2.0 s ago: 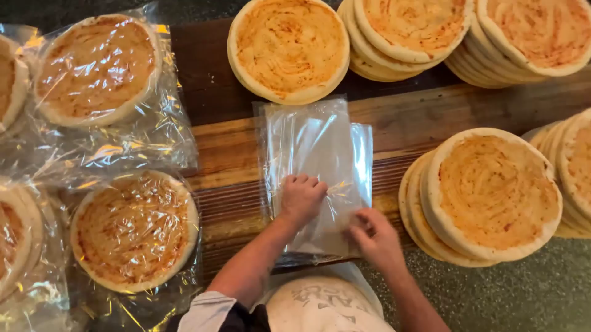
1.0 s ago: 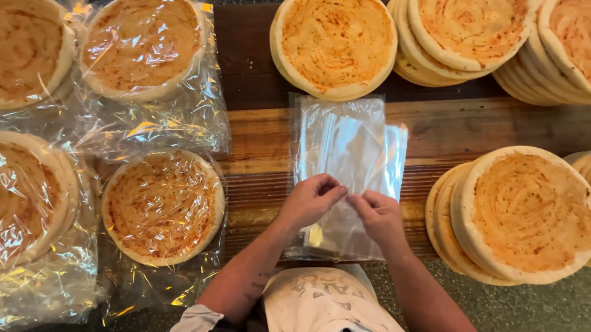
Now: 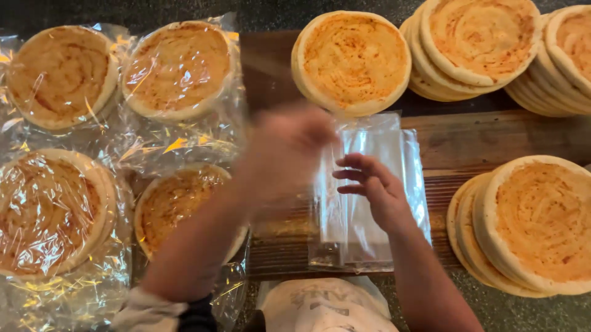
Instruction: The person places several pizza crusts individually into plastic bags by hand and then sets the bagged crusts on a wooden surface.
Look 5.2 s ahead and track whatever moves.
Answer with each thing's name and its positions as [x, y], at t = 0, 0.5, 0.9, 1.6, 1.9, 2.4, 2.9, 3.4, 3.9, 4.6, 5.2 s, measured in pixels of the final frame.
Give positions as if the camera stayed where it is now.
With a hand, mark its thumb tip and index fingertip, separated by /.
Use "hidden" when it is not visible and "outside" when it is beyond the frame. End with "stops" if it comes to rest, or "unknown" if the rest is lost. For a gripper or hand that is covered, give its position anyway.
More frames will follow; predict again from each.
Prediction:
pizza crust with sauce: [354, 61] [354, 61] [354, 61] [349, 59] [358, 56] [401, 248] [334, 236] [342, 231] [326, 194] [182, 220] [182, 220]
clear plastic bag: [319, 171] [320, 178] [310, 194] [314, 176] [311, 174] [299, 182] [315, 163] [319, 166] [327, 197] [181, 230] [181, 230]
left hand: [323, 139]/[334, 144] [319, 155]/[320, 156] [298, 228]/[300, 218] [290, 219]/[290, 216] [305, 217]/[310, 214] [321, 203]/[320, 205] [315, 198]/[321, 196] [280, 226]/[273, 225] [244, 202]/[243, 197] [222, 290]/[205, 257] [373, 240]/[367, 238]
right hand: [371, 180]/[350, 159] [362, 230]/[373, 223] [331, 221]/[333, 224] [379, 90]/[404, 86] [391, 72]/[400, 44] [459, 277]/[469, 259] [365, 222]/[402, 199] [390, 202]/[392, 202] [410, 209]/[406, 212] [247, 240]/[247, 228] [394, 216]/[399, 219]

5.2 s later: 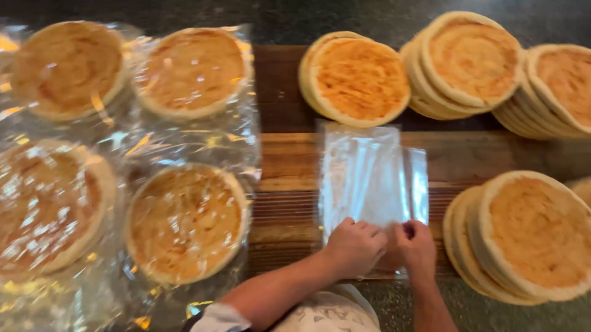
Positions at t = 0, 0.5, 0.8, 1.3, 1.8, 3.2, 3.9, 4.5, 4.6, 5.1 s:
pizza crust with sauce: [358, 80] [358, 80] [358, 80] [358, 80] [358, 80] [359, 80] [436, 248] [327, 249] [328, 246] [335, 241]
clear plastic bag: [365, 198] [369, 196] [374, 192] [356, 193] [376, 157] [304, 182] [309, 178] [323, 164] [322, 159] [325, 169]
left hand: [382, 247]/[376, 245] [375, 215]/[372, 216] [378, 217]/[370, 212] [323, 189]/[321, 193] [342, 136]/[359, 126] [302, 210]/[301, 207] [318, 188]/[321, 195] [324, 204]/[321, 203] [298, 194]/[296, 192] [318, 195]/[319, 181]
right hand: [397, 226]/[401, 229] [411, 209]/[413, 207] [414, 203]/[414, 214] [379, 201]/[386, 217] [378, 261]/[394, 245] [385, 105]/[392, 116] [482, 292]/[494, 285] [359, 204]/[370, 197] [362, 201]/[369, 201] [378, 214]/[377, 208]

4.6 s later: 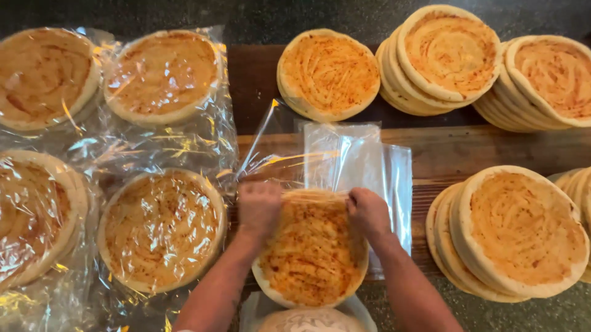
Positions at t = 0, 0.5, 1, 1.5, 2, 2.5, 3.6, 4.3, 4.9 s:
pizza crust with sauce: [310, 248] [317, 243] [307, 245] [306, 213] [296, 190] [163, 220] stops
clear plastic bag: [303, 159] [306, 169] [310, 168] [307, 213] [299, 161] [163, 227] stops
left hand: [276, 196]/[274, 194] [297, 197]/[297, 182] [245, 206]/[249, 189] [247, 237]/[244, 234] [115, 132]/[118, 130] [152, 328]/[139, 289] [351, 217]/[351, 216] [381, 223]/[366, 212] [370, 211]/[367, 214]
right hand: [344, 200]/[352, 201] [360, 213]/[359, 207] [351, 250]/[358, 232] [387, 243]/[384, 261] [424, 100]/[428, 100] [229, 260]/[232, 245] [387, 243]/[395, 222] [387, 235]/[393, 215] [388, 213]/[384, 218]

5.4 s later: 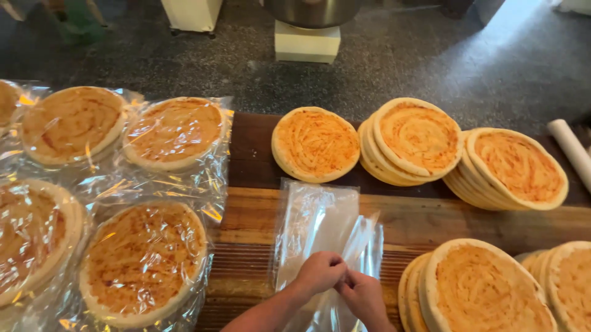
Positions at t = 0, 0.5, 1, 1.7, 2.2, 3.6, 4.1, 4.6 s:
clear plastic bag: [328, 254] [331, 260] [339, 260] [237, 227] [291, 214] [313, 242] [321, 247] [322, 260]
left hand: [339, 268]/[341, 277] [330, 263]/[334, 270] [308, 253]/[312, 259] [195, 182]/[196, 196] [340, 241]/[333, 239] [337, 268]/[338, 259] [321, 303]/[319, 288] [313, 295]/[310, 294]
right hand: [335, 281]/[348, 291] [369, 283]/[381, 270] [378, 289]/[386, 282] [296, 272]/[302, 254] [355, 255]/[340, 246] [360, 289]/[358, 291] [343, 285]/[342, 289] [342, 295]/[342, 303]

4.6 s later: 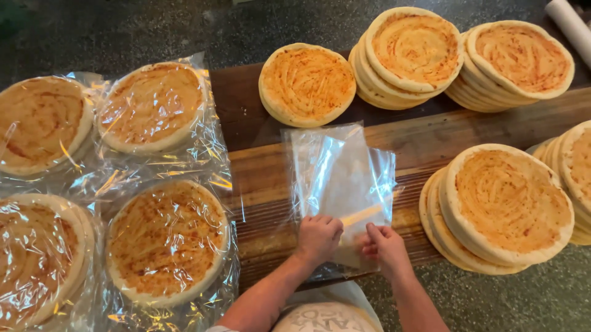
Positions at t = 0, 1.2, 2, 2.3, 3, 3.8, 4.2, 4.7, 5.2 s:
pizza crust with sauce: [307, 83] [307, 83] [307, 83] [305, 78] [359, 279] [324, 243] [325, 230] [302, 200] [135, 258]
clear plastic bag: [342, 198] [330, 192] [292, 188] [290, 182] [292, 187] [315, 190] [324, 219] [307, 173] [149, 277]
left hand: [340, 231]/[337, 232] [344, 169]/[344, 171] [281, 218]/[280, 216] [291, 217]/[292, 212] [307, 192]/[307, 196] [271, 231]/[261, 230] [280, 267]/[270, 270] [147, 149]/[154, 156] outside
right hand: [368, 225]/[368, 232] [340, 242]/[365, 214] [346, 150]/[350, 144] [331, 95]/[342, 98] [399, 267]/[401, 242] [377, 228]/[384, 232] [377, 280]/[389, 284] [423, 134]/[430, 162] [261, 307]/[279, 306]

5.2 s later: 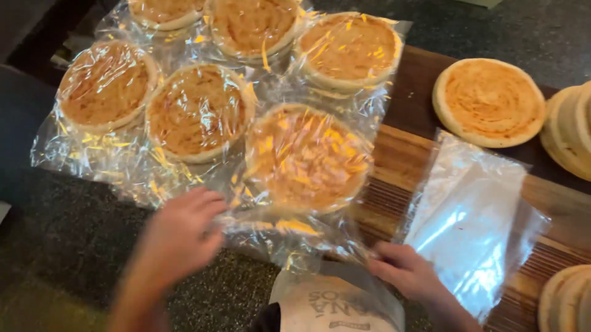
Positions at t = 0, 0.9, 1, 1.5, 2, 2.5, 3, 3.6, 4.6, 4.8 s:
pizza crust with sauce: [307, 159] [286, 159] stops
clear plastic bag: [303, 180] [275, 172] stops
clear plastic bag: hidden [454, 224] [454, 224] [480, 233] [410, 194] [532, 104] [474, 218] [474, 200] [408, 206] [435, 200]
left hand: [219, 228]/[228, 206] [456, 260]/[454, 256] [458, 256]/[456, 255] [456, 220]/[460, 221] [403, 171]/[403, 173] [531, 143]/[539, 140] [478, 239]/[465, 235] [468, 172]/[465, 176] [390, 221]/[392, 217] [381, 133]/[388, 127]
right hand: [368, 262]/[383, 273] [494, 284]/[495, 281] [502, 280]/[500, 279] [509, 262]/[509, 272] [423, 226]/[426, 215] [464, 226]/[466, 219] [486, 246]/[486, 250] [507, 260]/[505, 266] [421, 242]/[428, 244] [525, 231]/[518, 232]

